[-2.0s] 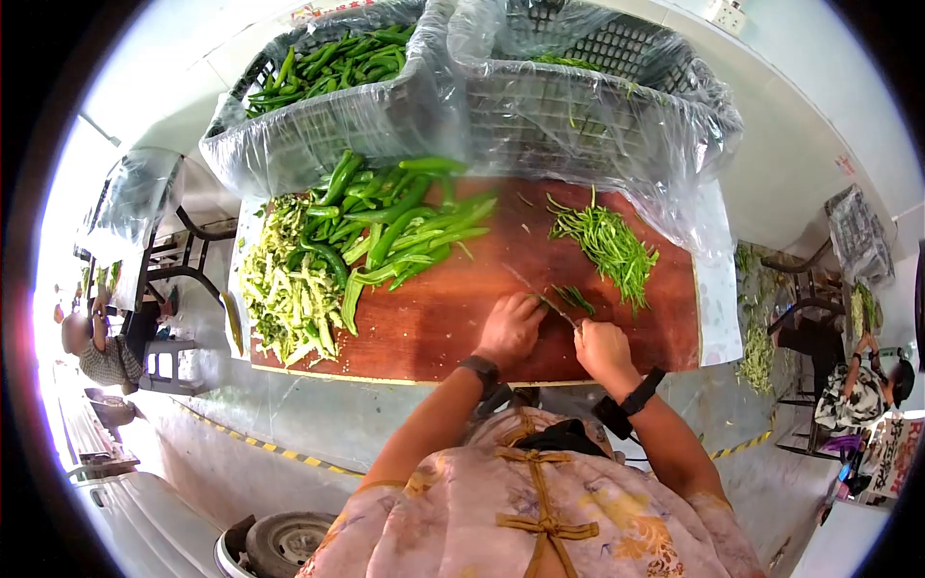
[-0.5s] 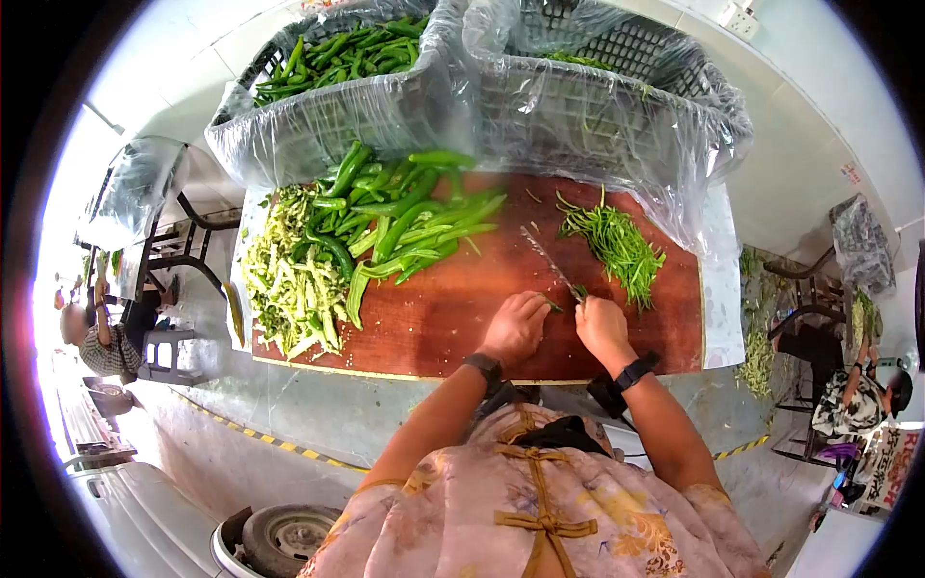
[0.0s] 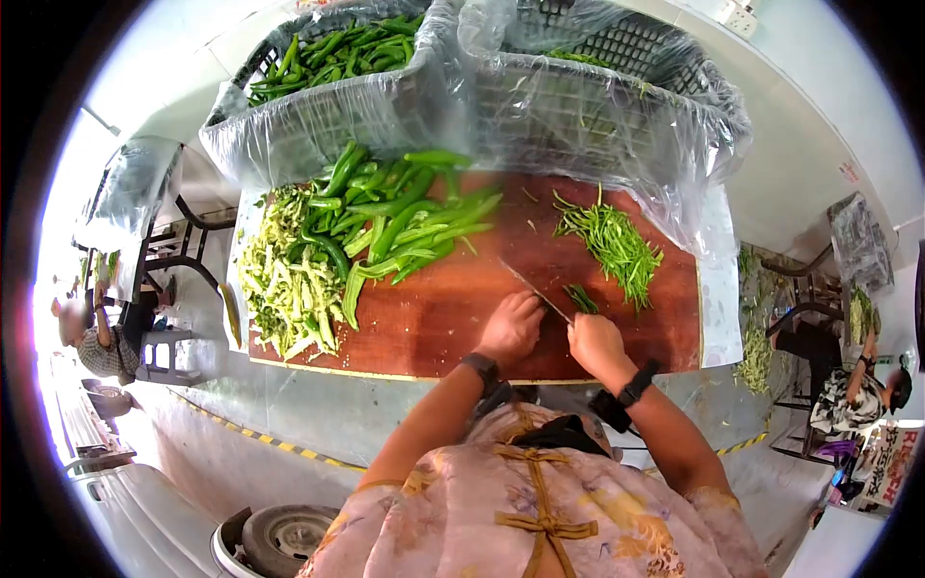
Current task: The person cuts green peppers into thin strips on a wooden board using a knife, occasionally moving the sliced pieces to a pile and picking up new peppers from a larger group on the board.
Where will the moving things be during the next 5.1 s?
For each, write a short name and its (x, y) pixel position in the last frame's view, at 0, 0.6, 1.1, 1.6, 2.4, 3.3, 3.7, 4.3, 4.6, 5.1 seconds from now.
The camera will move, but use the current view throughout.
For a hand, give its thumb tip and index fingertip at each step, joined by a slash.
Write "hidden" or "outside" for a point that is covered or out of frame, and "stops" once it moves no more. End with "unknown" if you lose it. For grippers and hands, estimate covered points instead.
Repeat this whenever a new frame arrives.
kitchen knife: (539, 293) (543, 300) (528, 282) (570, 280) (545, 264) (543, 267) (540, 306) (551, 267) (537, 304) (524, 270)
right hand: (570, 325)/(580, 329) (574, 333)/(582, 337) (556, 314)/(566, 317) (592, 322)/(600, 327) (569, 299)/(579, 304) (568, 303)/(577, 308) (569, 336)/(578, 339) (575, 303)/(584, 308) (569, 335)/(579, 338) (553, 301)/(562, 306)

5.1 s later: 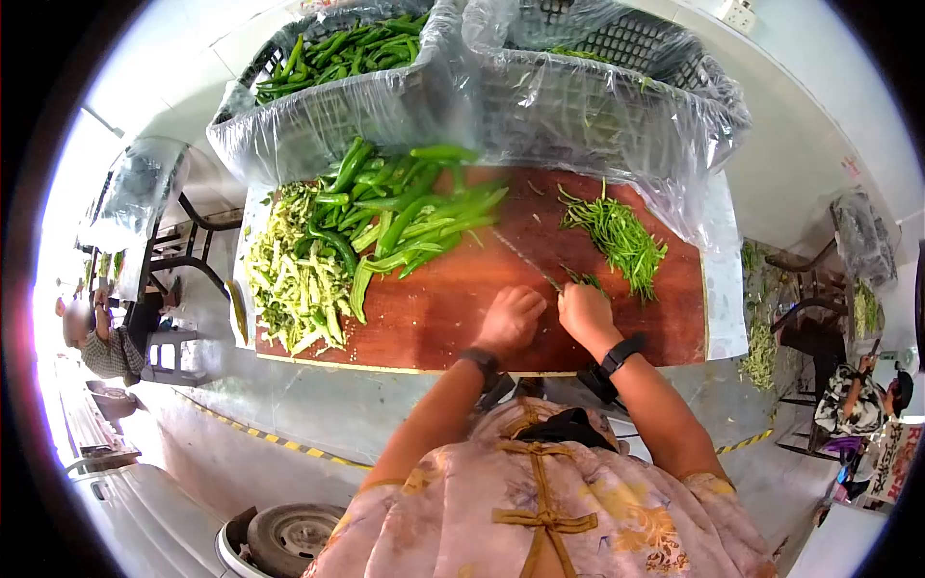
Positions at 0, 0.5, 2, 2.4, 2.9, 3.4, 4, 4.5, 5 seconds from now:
kitchen knife: (530, 263) (543, 300) (527, 264) (537, 297) (534, 269) (535, 296) (530, 271) (529, 292) (548, 280)
right hand: (559, 293)/(568, 298) (575, 331)/(584, 334) (552, 296)/(563, 300) (568, 329)/(578, 333) (553, 304)/(565, 309) (563, 330)/(573, 334) (549, 305)/(560, 311) (558, 328)/(569, 332) (571, 316)/(579, 318)

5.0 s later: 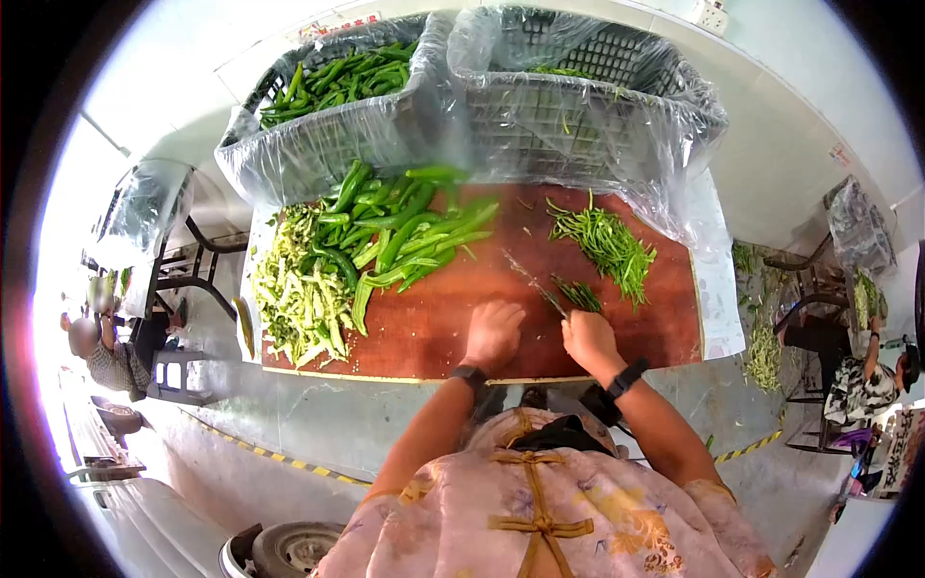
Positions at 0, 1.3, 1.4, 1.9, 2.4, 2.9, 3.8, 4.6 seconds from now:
kitchen knife: (539, 288) (599, 254) (591, 269) (598, 301) (597, 303) (598, 303) (594, 302) (575, 310)
green pepper piece: hidden hidden hidden hidden (369, 272) (509, 302) (550, 306) (559, 307)
small bunch of green pepper strips: (581, 295) (606, 239) hidden hidden hidden hidden hidden hidden
left hand: (515, 324)/(522, 313) (492, 302)/(494, 291) (469, 290)/(470, 278) (386, 286)/(380, 268) (381, 264)/(368, 258) (480, 281)/(472, 279) (548, 323)/(559, 306) (563, 326)/(572, 314)
right hand: (563, 321)/(571, 324) (618, 285)/(627, 288) (613, 304)/(623, 308) (614, 336)/(623, 339) (613, 336)/(622, 340) (613, 338)/(622, 339) (612, 337)/(620, 339) (604, 340)/(611, 342)

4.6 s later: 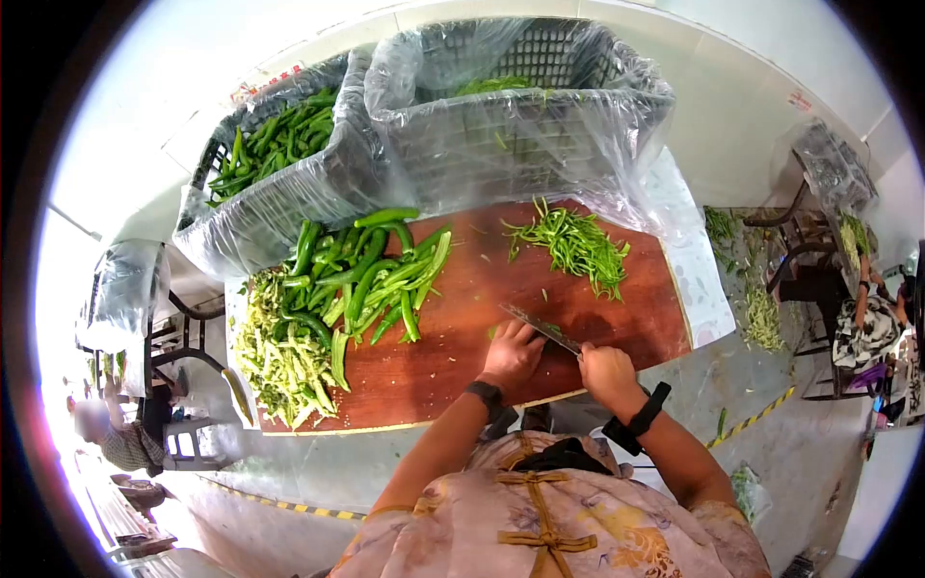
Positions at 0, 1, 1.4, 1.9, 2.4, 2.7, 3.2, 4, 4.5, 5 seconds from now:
kitchen knife: (546, 329) (533, 317) (542, 327) (521, 291) (541, 326) (528, 295) (542, 329) (539, 330) (532, 296) (544, 336)
right hand: (582, 355)/(589, 355) (563, 341)/(569, 341) (576, 356)/(584, 357) (555, 326)/(565, 331) (574, 357)/(582, 360) (557, 330)/(567, 333) (576, 362)/(584, 363) (574, 364)/(582, 365) (558, 333)/(568, 337) (578, 367)/(587, 369)

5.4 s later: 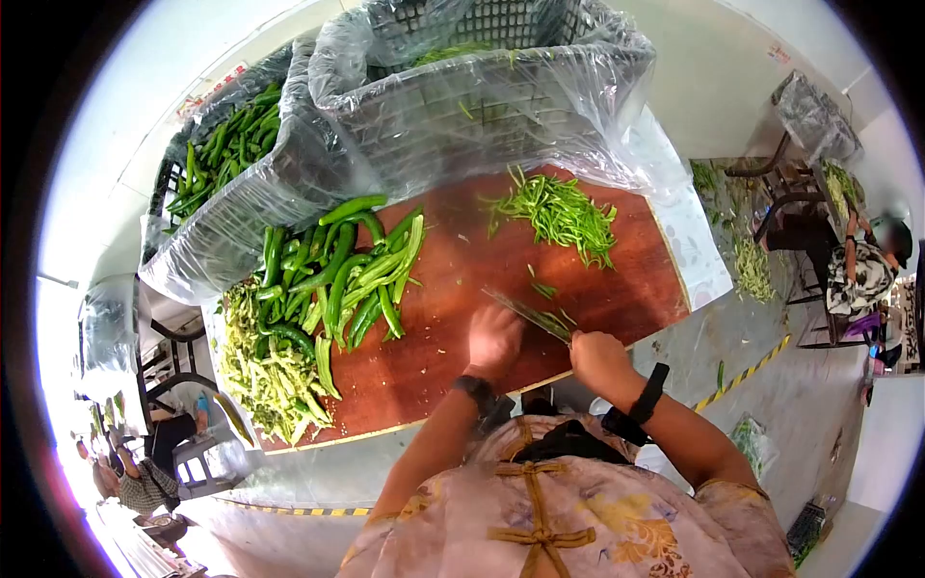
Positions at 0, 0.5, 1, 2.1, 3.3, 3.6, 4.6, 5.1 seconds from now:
kitchen knife: (532, 316) (526, 310) (516, 307) (520, 270) (547, 309) (538, 316) (527, 308) (529, 302)
right hand: (572, 343)/(580, 346) (564, 336)/(572, 339) (555, 338)/(563, 341) (560, 305)/(567, 307) (583, 338)/(591, 340) (578, 347)/(585, 350) (568, 343)/(574, 346) (566, 338)/(577, 342)

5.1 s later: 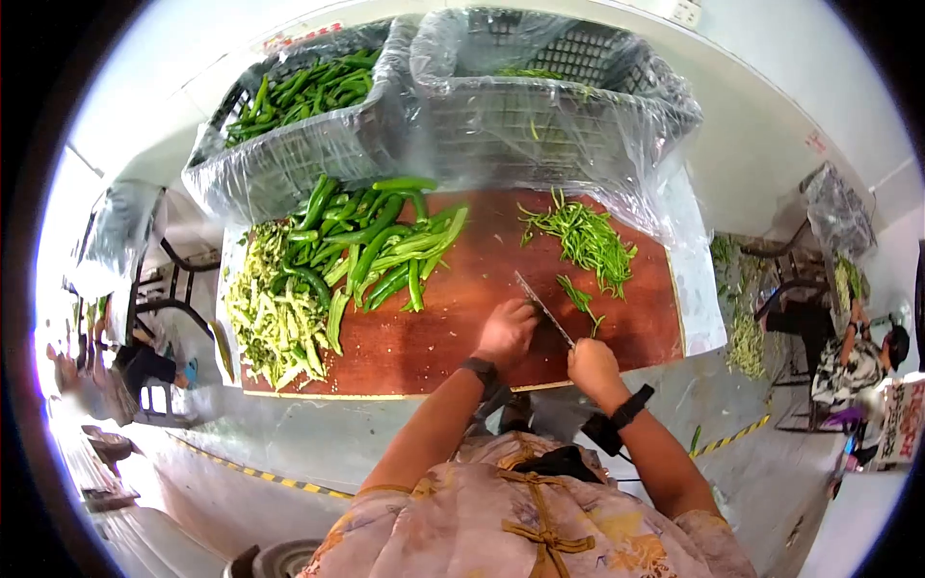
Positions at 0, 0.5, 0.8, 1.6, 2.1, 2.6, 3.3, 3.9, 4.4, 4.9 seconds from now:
kitchen knife: (545, 309) (547, 311) (545, 311) (540, 308) (530, 274) (534, 305) (534, 310) (549, 282) (528, 309) (527, 305)
left hand: (528, 325)/(536, 317) (527, 321)/(531, 314) (526, 322)/(530, 316) (525, 322)/(529, 317) (526, 322)/(530, 313) (525, 322)/(526, 320) (521, 325)/(524, 321) (518, 324)/(526, 315) (516, 326)/(518, 323) (515, 324)/(520, 319)
right hand: (571, 349)/(580, 355) (572, 348)/(583, 354) (569, 346)/(580, 352) (565, 344)/(578, 349) (551, 316)/(561, 323) (558, 339)/(570, 345) (562, 344)/(574, 349) (564, 322)/(574, 327) (559, 342)/(570, 347) (557, 337)/(568, 341)

